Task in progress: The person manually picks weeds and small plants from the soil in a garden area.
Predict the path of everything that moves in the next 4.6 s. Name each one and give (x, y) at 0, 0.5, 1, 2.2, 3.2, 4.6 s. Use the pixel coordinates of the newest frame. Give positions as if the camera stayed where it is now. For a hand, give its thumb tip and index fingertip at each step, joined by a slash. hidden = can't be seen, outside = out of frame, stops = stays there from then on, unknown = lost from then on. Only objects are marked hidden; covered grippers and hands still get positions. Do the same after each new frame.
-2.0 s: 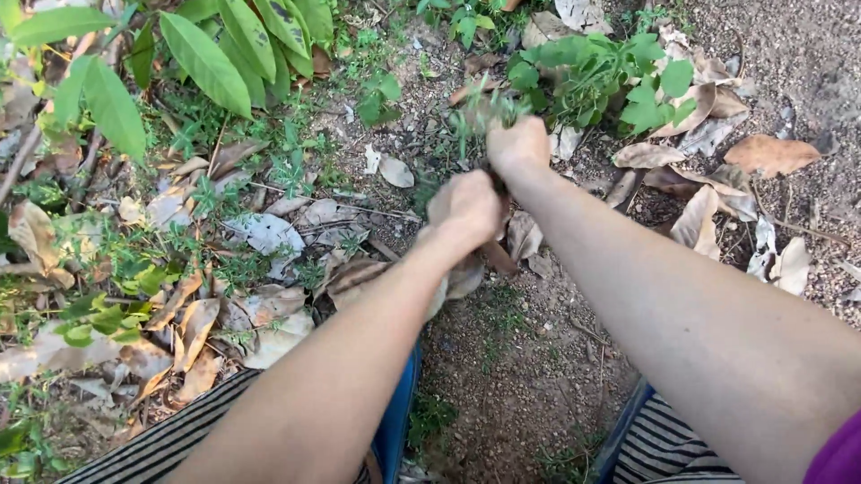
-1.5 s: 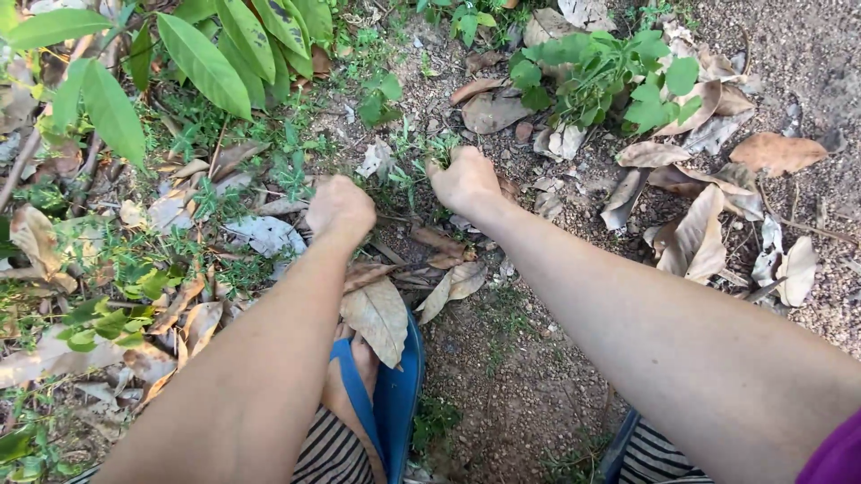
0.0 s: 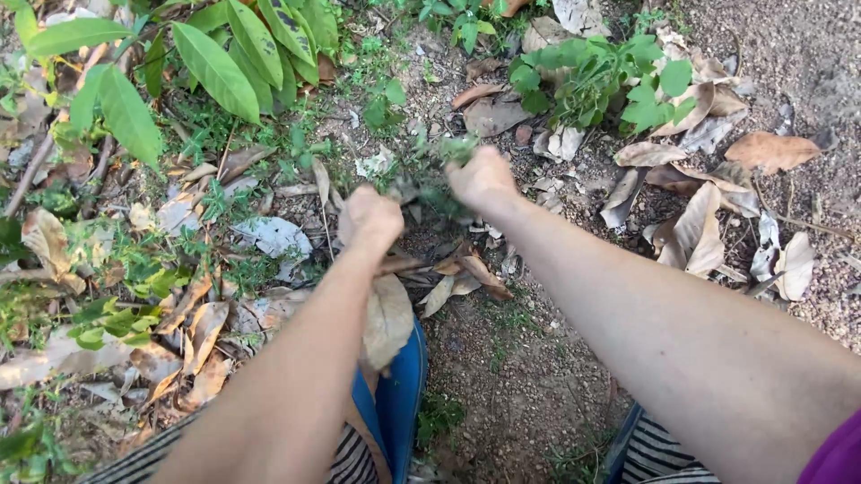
large pale dry leaf: (386, 320) (386, 320) (386, 320) (486, 307) (276, 319) (276, 319)
bunch of small green weeds: (447, 152) (445, 157) (415, 177) (479, 110) stops
left hand: (389, 203)/(382, 206) (374, 191)/(340, 181) (408, 206)/(400, 201) (439, 228)/(426, 221) (349, 269)/(316, 285) (351, 242)/(327, 246)
right hand: (448, 168)/(465, 169) (460, 174)/(481, 166) (443, 195)/(449, 187) (426, 176)/(429, 146) (370, 225)/(371, 228) (400, 209)/(406, 218)

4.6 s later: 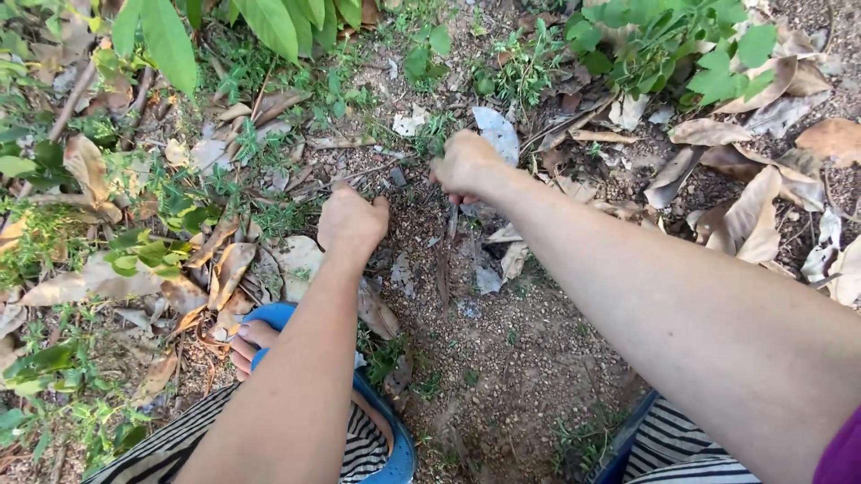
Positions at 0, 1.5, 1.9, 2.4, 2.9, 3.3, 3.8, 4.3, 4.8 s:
large pale dry leaf: (297, 263) (325, 284) (301, 239) (369, 11) outside stops
left hand: (378, 198)/(353, 200) (319, 227)/(308, 240) (325, 180)/(322, 196) (382, 65)/(371, 60) (318, 215)/(305, 212) (345, 177)/(329, 176) (370, 191)/(364, 200) (304, 216)/(287, 217) (297, 207)/(268, 203)
right hand: (431, 168)/(437, 179) (391, 202)/(395, 205) (426, 166)/(424, 168) (457, 124)/(442, 141) (397, 183)/(395, 202) (393, 177)/(396, 192) (401, 179)/(405, 196) (396, 190)/(401, 203) (403, 188)/(407, 192)

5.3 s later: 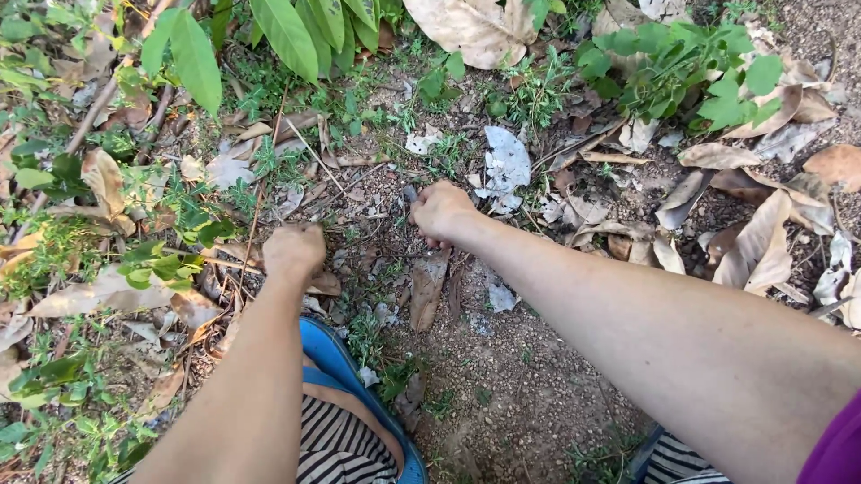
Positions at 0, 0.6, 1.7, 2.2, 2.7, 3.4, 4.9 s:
tuft of thin green weeds: hidden (275, 152) (277, 175) (254, 181) (300, 174) (325, 96) hidden
left hand: (312, 224)/(297, 238) (319, 175)/(303, 172) (302, 174)/(315, 194) (267, 188)/(263, 192) (306, 187)/(330, 208) (339, 120)/(308, 110) (360, 86)/(348, 74)
right hand: (414, 206)/(416, 218) (397, 198)/(401, 205) (388, 180)/(395, 186) (384, 182)/(388, 187) (379, 184)/(386, 192) (458, 133)/(454, 131) (436, 156)/(427, 157)

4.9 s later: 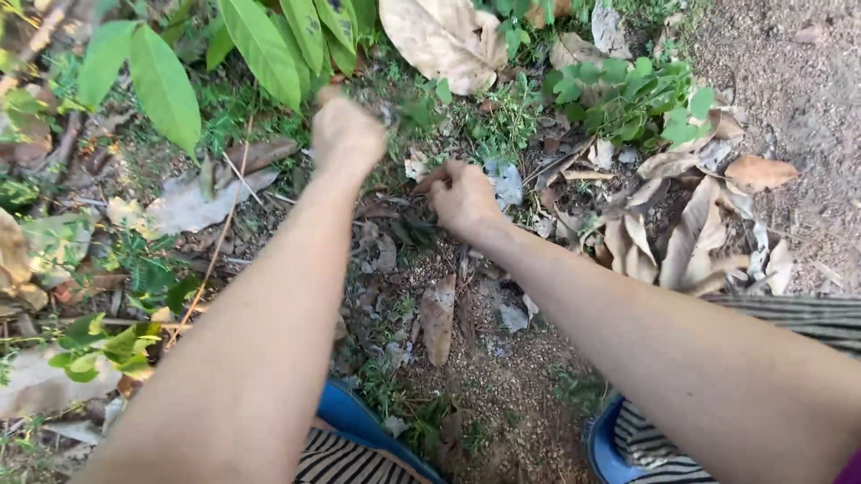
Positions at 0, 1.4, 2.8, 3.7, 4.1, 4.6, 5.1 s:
left hand: (353, 117)/(333, 103) (345, 139)/(325, 169) (354, 101)/(336, 127) (337, 153)/(303, 152) (388, 135)/(370, 139) (351, 147)/(325, 153) (355, 124)/(313, 117)
right hand: (441, 187)/(428, 187) (399, 169)/(388, 175) (400, 169)/(388, 174) (399, 166)/(388, 174) (402, 172)/(394, 178) (404, 180)/(397, 185) (407, 183)/(401, 188)

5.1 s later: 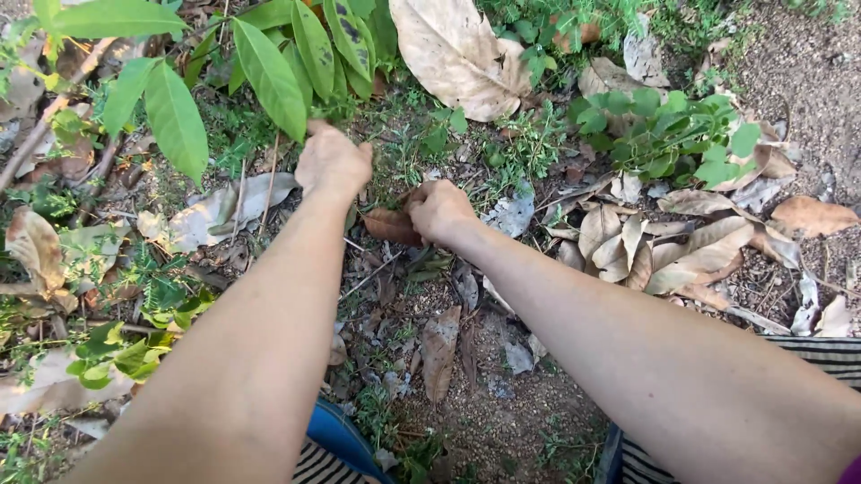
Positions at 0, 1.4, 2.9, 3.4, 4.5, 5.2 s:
small reddish-brown dry leaf: (391, 226) (391, 226) (391, 226) (407, 219) (419, 287) (453, 268)
left hand: (367, 142)/(327, 134) (404, 157)/(371, 166) (350, 173)/(329, 181) (407, 153)/(390, 160) (335, 141)/(310, 158) (358, 157)/(337, 124)
right hand: (416, 203)/(411, 206) (416, 206)/(415, 213) (411, 202)/(403, 207) (414, 185)/(408, 188) (381, 226)/(403, 233) (423, 181)/(434, 193)

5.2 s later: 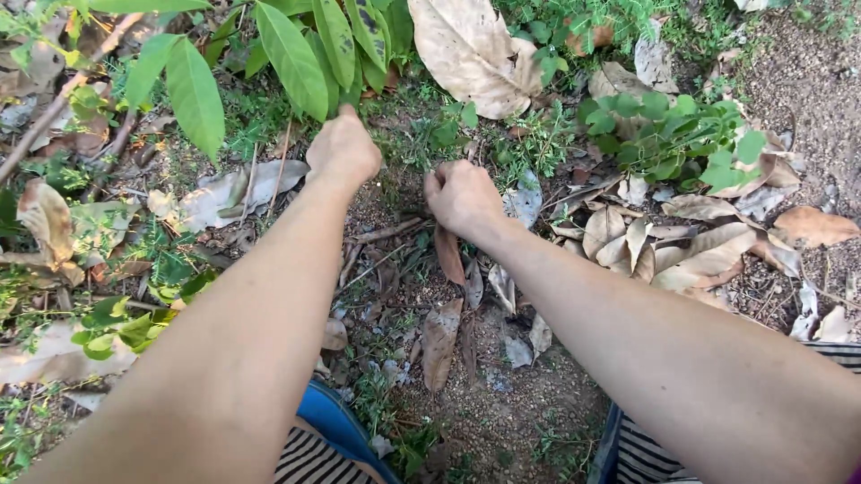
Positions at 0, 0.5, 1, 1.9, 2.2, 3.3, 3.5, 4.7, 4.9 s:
left hand: (364, 151)/(345, 118) (414, 171)/(396, 181) (385, 167)/(380, 152) (415, 159)/(406, 163) (393, 169)/(355, 134) (423, 187)/(424, 188) (373, 173)/(363, 180) (442, 140)/(431, 159) (375, 161)/(358, 156)
right hand: (427, 177)/(437, 190) (421, 180)/(434, 187) (431, 193)/(441, 200) (440, 187)/(444, 192) (442, 190)/(446, 198) (440, 192)/(448, 200) (434, 191)/(441, 197) (426, 188)/(440, 198) (427, 189)/(433, 193)

